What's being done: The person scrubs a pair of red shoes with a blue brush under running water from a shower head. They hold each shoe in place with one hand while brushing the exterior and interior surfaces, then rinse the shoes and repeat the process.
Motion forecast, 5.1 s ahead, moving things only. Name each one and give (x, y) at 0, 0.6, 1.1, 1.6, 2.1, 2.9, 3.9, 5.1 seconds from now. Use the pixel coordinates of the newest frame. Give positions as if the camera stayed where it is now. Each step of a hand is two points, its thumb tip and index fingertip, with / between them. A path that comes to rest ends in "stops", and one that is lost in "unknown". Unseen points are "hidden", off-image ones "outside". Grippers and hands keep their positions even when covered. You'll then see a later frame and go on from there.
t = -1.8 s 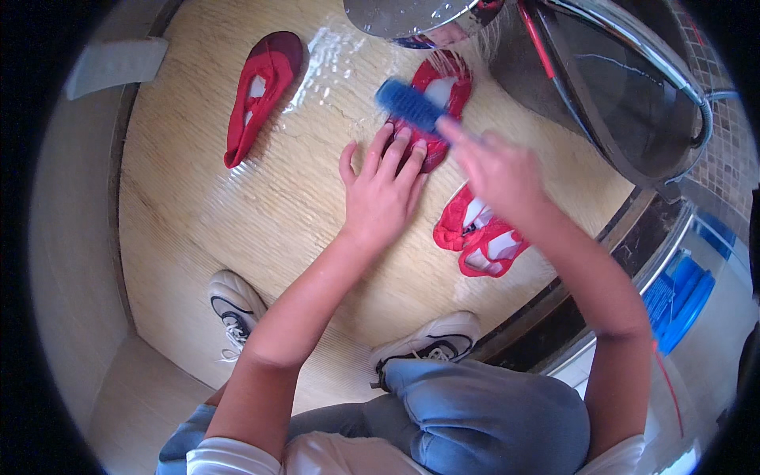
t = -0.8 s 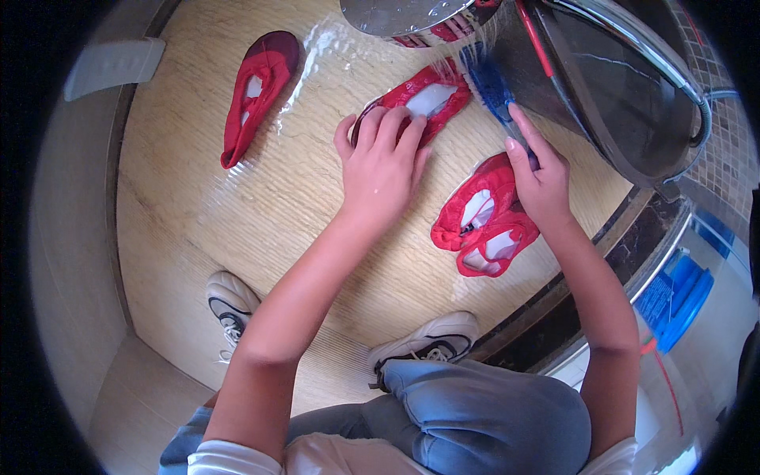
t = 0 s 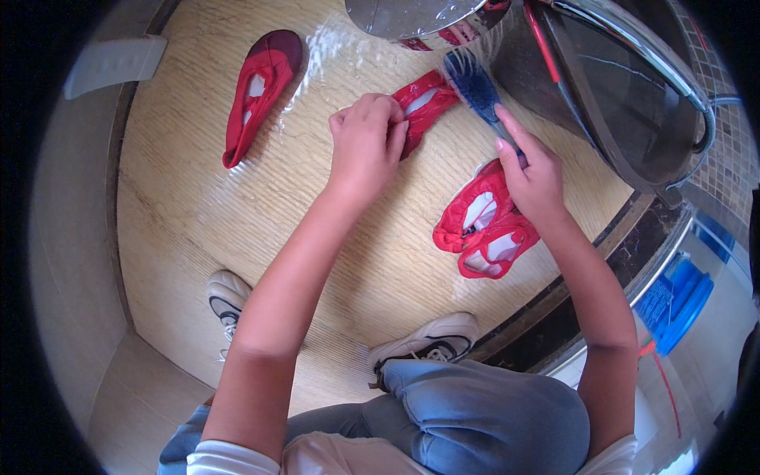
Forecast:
blue scrub brush: (488, 107) (436, 136) (459, 97) (440, 111) (443, 103) (411, 76) (484, 93) (450, 112)
left hand: (404, 126)/(394, 119) (376, 154)/(390, 132) (380, 151)/(395, 129) (379, 151)/(394, 130) (378, 150)/(392, 131) (403, 164)/(404, 136) (423, 127)/(423, 90) (419, 154)/(427, 118)
right hand: (500, 143)/(499, 108) (459, 174)/(442, 142) (479, 138)/(468, 99) (468, 151)/(454, 115) (471, 143)/(455, 106) (454, 96)/(448, 66) (488, 123)/(495, 113) (477, 147)/(465, 113)

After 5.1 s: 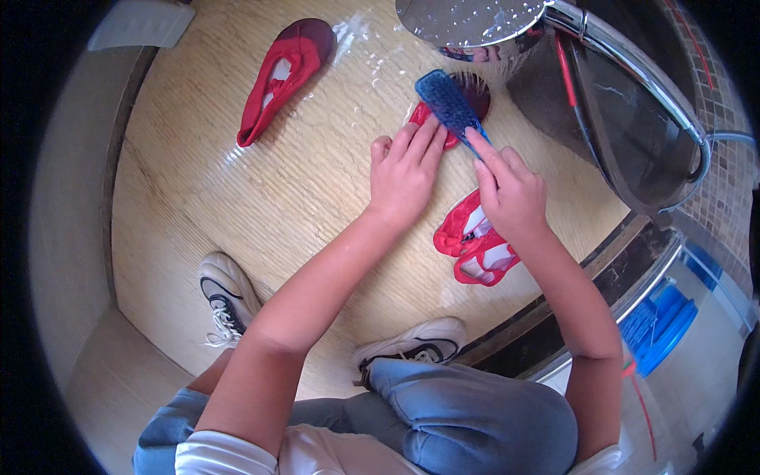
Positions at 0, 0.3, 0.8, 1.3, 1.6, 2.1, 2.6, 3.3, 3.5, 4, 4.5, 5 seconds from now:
blue scrub brush: (464, 122) (465, 125) (495, 110) (478, 137) (467, 150) (459, 105) (462, 124) (463, 100) (483, 101) (462, 130) (491, 124) (447, 166)
red cloth shoe: (442, 116) (441, 118) (437, 118) (432, 127) (430, 128) (448, 159) (458, 193) stops
red cloth shoe: (284, 76) (284, 76) (284, 76) (284, 76) (284, 76) (284, 76) (279, 78) (431, 127) (431, 127) (428, 125) stops
left hand: (429, 159)/(441, 125) (430, 157)/(439, 125) (430, 155)/(435, 126) (415, 159)/(408, 140) (412, 159)/(403, 144) (427, 185)/(428, 175) (306, 114)/(294, 81) (433, 171)/(431, 132) (421, 168)/(417, 127) (413, 167)/(405, 127) (414, 164)/(406, 124) (406, 168)/(397, 130)
right hand: (485, 158)/(479, 124) (480, 170)/(473, 134) (500, 158)/(495, 121) (500, 172)/(489, 141) (491, 185)/(476, 156) (475, 138)/(483, 112) (490, 152)/(491, 133) (473, 141)/(478, 98) (490, 138)/(486, 102) (476, 171)/(473, 133) (501, 158)/(500, 124) (468, 198)/(455, 167)

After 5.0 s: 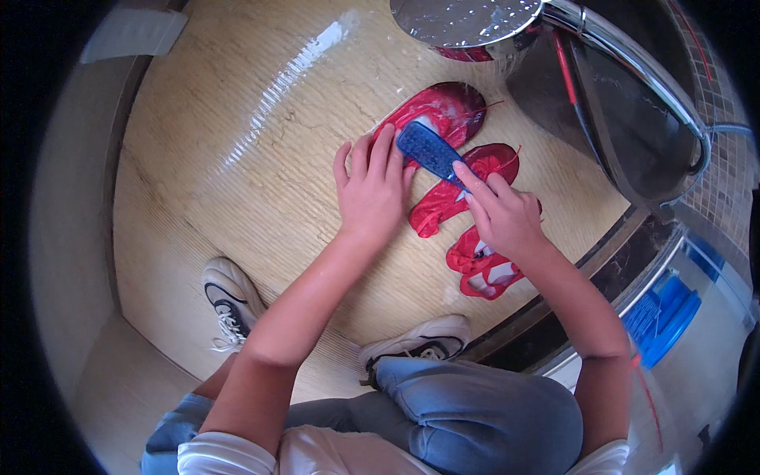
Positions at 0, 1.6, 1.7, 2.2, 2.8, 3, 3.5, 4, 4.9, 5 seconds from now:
blue scrub brush: (449, 166) (476, 117) (502, 109) (475, 118) (451, 113) (445, 96) (480, 106) (485, 111) (481, 105) (447, 126)
red cloth shoe: (425, 128) (409, 126) (415, 129) (423, 129) (432, 131) (425, 116) (415, 108) (418, 108) (427, 113) (424, 114)
left hand: (409, 170)/(399, 132) (392, 163)/(391, 130) (395, 167)/(395, 131) (402, 169)/(403, 131) (390, 168)/(416, 140) (366, 121)/(384, 89) (394, 125)/(400, 110) (418, 182)/(424, 157) (400, 177)/(398, 157) (398, 176)/(397, 157)
right hand: (471, 198)/(457, 167) (486, 150)/(482, 119) (505, 141)/(509, 109) (489, 154)/(483, 120) (477, 137)/(482, 106) (467, 123)/(475, 104) (460, 139)/(467, 137) (488, 144)/(499, 117) (497, 139)/(485, 105) (471, 166)/(457, 132)

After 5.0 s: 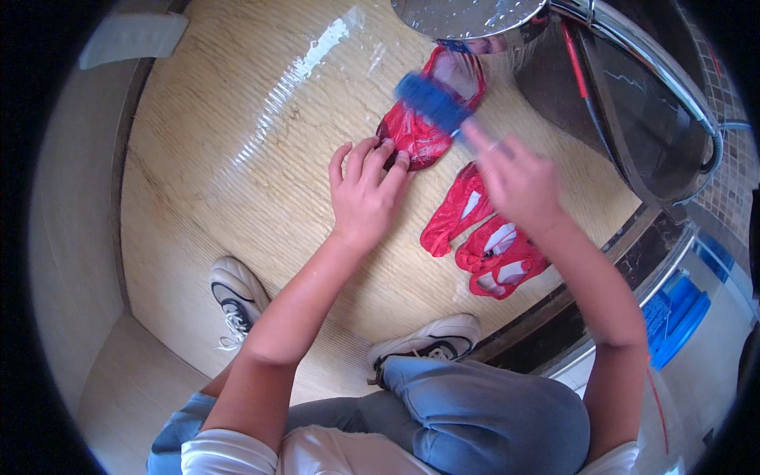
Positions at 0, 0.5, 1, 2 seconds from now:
blue scrub brush: (456, 121) (455, 116) (475, 103) (501, 107)
left hand: (406, 173)/(405, 153) (406, 174)/(406, 155) (408, 173)/(406, 154) (444, 146)/(429, 124)
right hand: (481, 163)/(466, 128) (485, 152)/(467, 121) (493, 147)/(480, 114) (517, 150)/(516, 118)

